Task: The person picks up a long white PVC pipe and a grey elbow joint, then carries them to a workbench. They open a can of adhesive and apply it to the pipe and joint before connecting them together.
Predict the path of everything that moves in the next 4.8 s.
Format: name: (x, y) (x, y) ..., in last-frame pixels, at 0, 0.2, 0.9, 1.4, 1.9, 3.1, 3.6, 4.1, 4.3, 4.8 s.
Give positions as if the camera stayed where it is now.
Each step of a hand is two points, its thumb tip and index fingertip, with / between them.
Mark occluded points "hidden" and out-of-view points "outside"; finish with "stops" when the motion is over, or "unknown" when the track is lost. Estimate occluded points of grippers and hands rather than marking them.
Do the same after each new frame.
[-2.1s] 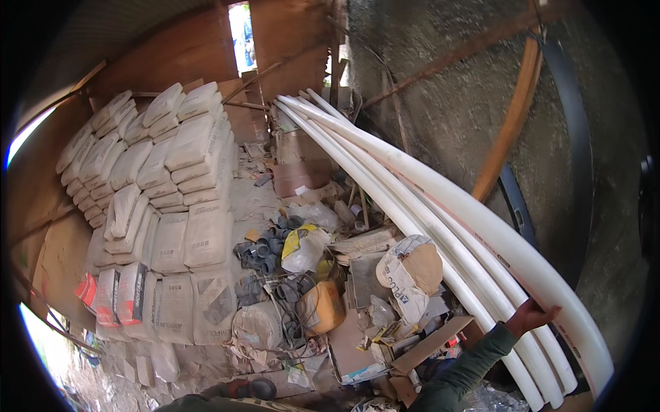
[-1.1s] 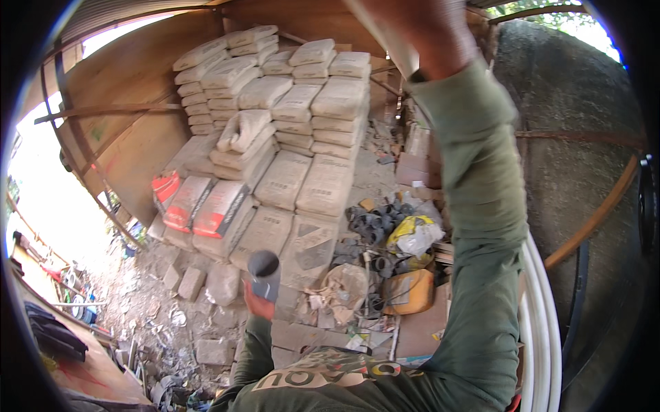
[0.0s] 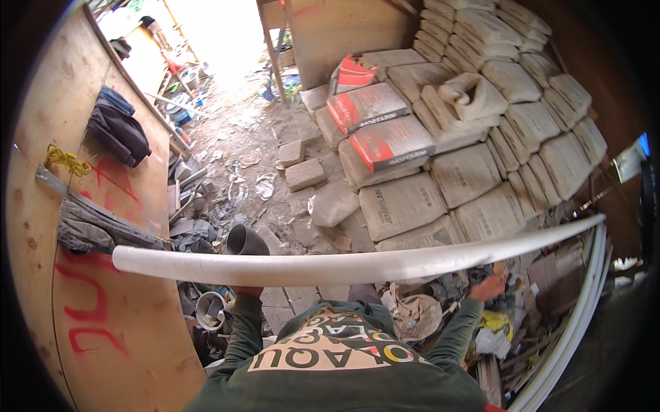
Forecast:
long white PVC pipe: (382, 267) (385, 251) (315, 117) (277, 82) (258, 28) (209, 22) (212, 7) (215, 3) (213, 4) (221, 5)
grey PVC elbow joint: (246, 242) (242, 221) (160, 138) (181, 55) hidden (185, 16) outside outside outside outside
left hand: (234, 270)/(245, 257) (218, 252)/(231, 238) (180, 131)/(173, 133) (193, 60)/(188, 58) (187, 18)/(186, 17) (201, 10)/(200, 10) outside outside outside outside
right hand: (500, 266)/(500, 271) (517, 255)/(498, 250) (463, 160)/(452, 144) (419, 115)/(415, 108) (343, 45)/(357, 42) (222, 22)/(230, 8) (207, 14)/(208, 6) (209, 8)/(210, 5) (210, 8)/(212, 3) (221, 10)/(230, 4)

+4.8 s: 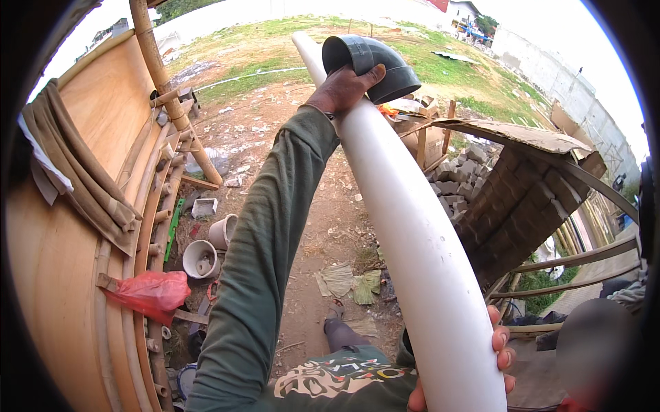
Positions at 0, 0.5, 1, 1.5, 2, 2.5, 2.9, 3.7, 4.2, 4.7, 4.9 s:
long white PVC pipe: (425, 257) (380, 89) (356, 41) (361, 28) (369, 30) (374, 24) (392, 25) (416, 28) (433, 30) (445, 35) (450, 36)
grey PVC elbow joint: (373, 64) (360, 35) (353, 18) (365, 12) (373, 16) (382, 16) (401, 20) (428, 25) (445, 29) (456, 34) (461, 34)
left hand: (389, 71)/(379, 75) (362, 34)/(361, 38) (354, 19)/(353, 23) (366, 12)/(365, 15) (374, 17)/(371, 21) (382, 15)/(383, 19) (401, 19)/(402, 21) (428, 25)/(427, 27) (444, 29)/(445, 31) (456, 33)/(456, 36) (460, 34)/(461, 36)
right hand: outside/(526, 381) (372, 106)/(409, 86) (352, 44)/(369, 34) (360, 34)/(368, 28) (362, 32)/(371, 27) (369, 26)/(374, 23) (386, 26)/(391, 24) (409, 25)/(412, 23) (426, 26)/(429, 25) (443, 31)/(442, 30) (449, 34)/(449, 33)

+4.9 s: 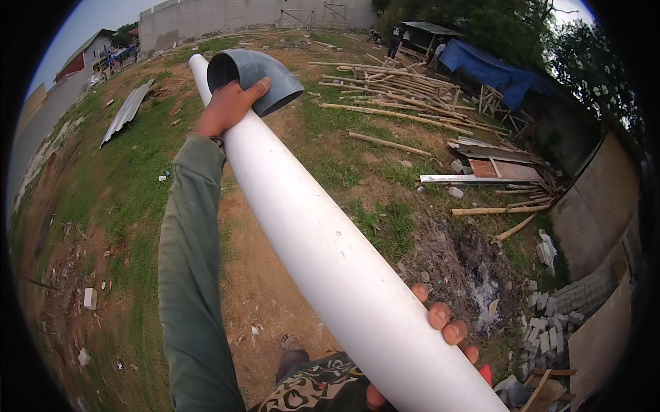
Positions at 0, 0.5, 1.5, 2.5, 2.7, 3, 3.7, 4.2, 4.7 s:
long white PVC pipe: (325, 257) (281, 121) (269, 57) (266, 40) (264, 38) (265, 35) (276, 33) (289, 21) (291, 24)
grey PVC elbow joint: (256, 76) (263, 59) (261, 40) (263, 33) (260, 32) (262, 32) (270, 34) (268, 42) (265, 46)
left hand: (267, 83)/(251, 93) (269, 61)/(261, 71) (266, 41)/(260, 48) (265, 33)/(260, 38) (263, 32)/(259, 37) (264, 32)/(259, 36) (272, 35)/(269, 38) (269, 41)/(266, 44) (267, 44)/(264, 46)
right hand: (461, 337)/(460, 333) (345, 150)/(335, 137) (268, 66)/(288, 55) (269, 42)/(279, 36) (268, 39)/(278, 33) (269, 35)/(277, 30) (277, 29)/(284, 26) (281, 23)/(287, 24) (287, 25)/(290, 26)

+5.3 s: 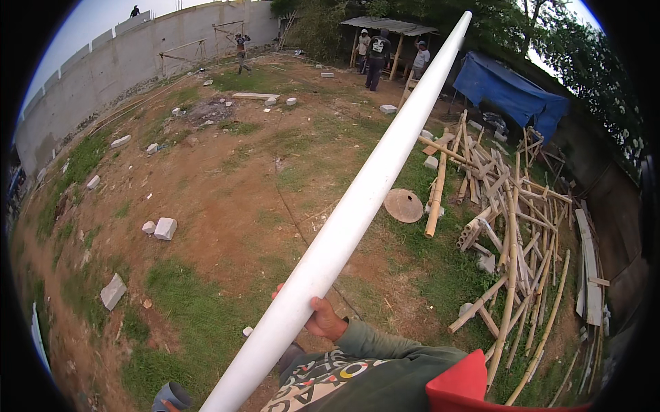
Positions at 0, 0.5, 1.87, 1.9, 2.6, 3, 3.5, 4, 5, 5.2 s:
long white PVC pipe: (320, 268) (252, 208) (262, 104) (264, 103) (286, 85) (293, 76) (306, 69) (312, 64) (331, 56) (334, 56)
grey PVC elbow joint: (172, 398) (142, 319) (207, 131) (211, 128) (255, 93) (267, 80) (284, 73) (293, 68) (315, 59) (318, 58)
left hand: (187, 380)/(182, 391) (159, 289)/(155, 304) (209, 130)/(202, 136) (214, 126)/(207, 132) (259, 92)/(253, 96) (271, 80)/(266, 83) (288, 73)/(285, 75) (297, 68)/(293, 70) (318, 59)/(315, 60) (321, 58)/(319, 60)
right hand: (314, 298)/(283, 284) (242, 218)/(238, 225) (251, 108)/(248, 115) (253, 107)/(250, 114) (280, 86)/(278, 91) (288, 77)/(285, 81) (301, 69)/(299, 73) (308, 65)/(306, 68) (328, 57)/(327, 59) (331, 56)/(330, 59)

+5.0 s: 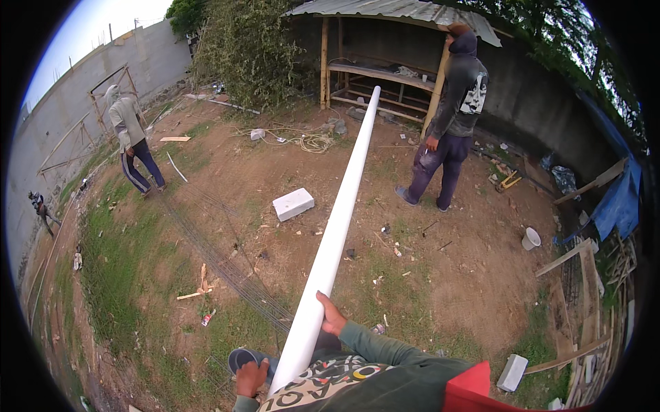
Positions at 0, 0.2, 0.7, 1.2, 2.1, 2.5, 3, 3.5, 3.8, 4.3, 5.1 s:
long white PVC pipe: (326, 263) (328, 215) (333, 146) (336, 159) (348, 118) stops
grey PVC elbow joint: (251, 362) (259, 300) (281, 190) (282, 202) (314, 175) (339, 121) (371, 96) (387, 79) (388, 72) (385, 68) (388, 64)
left hand: (267, 361)/(257, 371) (275, 300)/(265, 312) (291, 189)/(283, 198) (295, 200)/(286, 208) (318, 169)/(315, 179) (342, 118)/(338, 124) (372, 95)/(371, 97) (384, 77)/(385, 79) (388, 71)/(388, 73) (387, 68)/(385, 69) (388, 63)/(388, 65)
right hand: (316, 292)/(307, 294) (318, 240)/(311, 244) (326, 155)/(321, 162) (316, 180)/(319, 184) (363, 170)/(365, 179) (385, 139)/(384, 146) (398, 116)/(396, 123) (396, 87)/(397, 87) (397, 76)/(394, 72) (394, 79)/(390, 77) (397, 66)/(397, 65)

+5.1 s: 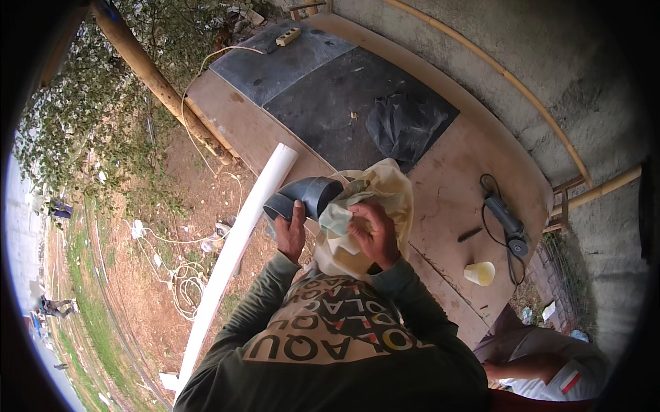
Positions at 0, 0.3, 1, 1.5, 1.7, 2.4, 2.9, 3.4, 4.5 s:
long white PVC pipe: (222, 273) (222, 273) (222, 273) (222, 273) (222, 273) (222, 273) (222, 273) (222, 273) (236, 269)
grey PVC elbow joint: (303, 196) (297, 200) (277, 193) (285, 185) (256, 179) (293, 197) (312, 193) (309, 181) (334, 188)
cream cloth bag with straps: (369, 211) (355, 206) (363, 157) (332, 224) (337, 225) (357, 217) (459, 206) stops
black plastic bag: (404, 126) (404, 126) (404, 126) (404, 126) (404, 126) (404, 126) (404, 126) (397, 134) (391, 168)
small adhesive can: hidden hidden hidden hidden hidden hidden hidden (399, 108) (385, 151)
left hand: (294, 199)/(301, 206) (298, 206)/(301, 207) (289, 200)/(289, 186) (282, 206)/(278, 188) (232, 189)/(248, 177) (293, 196)/(293, 206) (322, 204)/(318, 204) (315, 198)/(312, 190) (279, 206)/(257, 187)
right hand: (350, 226)/(356, 208) (319, 244)/(321, 216) (325, 214)/(317, 198) (359, 193)/(340, 183) (356, 202)/(342, 189) (355, 227)/(352, 219) (422, 142)/(432, 129) (388, 141)/(386, 131) (343, 179)/(348, 167)

